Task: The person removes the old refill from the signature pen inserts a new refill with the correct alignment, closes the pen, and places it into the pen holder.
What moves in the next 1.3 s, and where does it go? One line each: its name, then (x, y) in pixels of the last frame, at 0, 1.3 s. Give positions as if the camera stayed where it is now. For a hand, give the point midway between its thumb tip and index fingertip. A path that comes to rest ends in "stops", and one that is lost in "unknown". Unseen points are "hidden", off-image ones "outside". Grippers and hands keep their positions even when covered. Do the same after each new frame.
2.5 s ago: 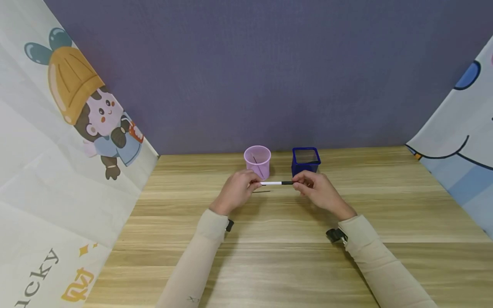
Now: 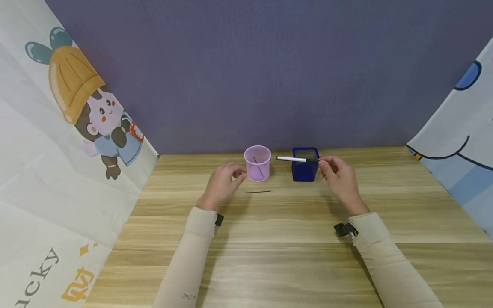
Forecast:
white pen with black grip: (300, 159) (317, 161)
right hand: (323, 162) (337, 157)

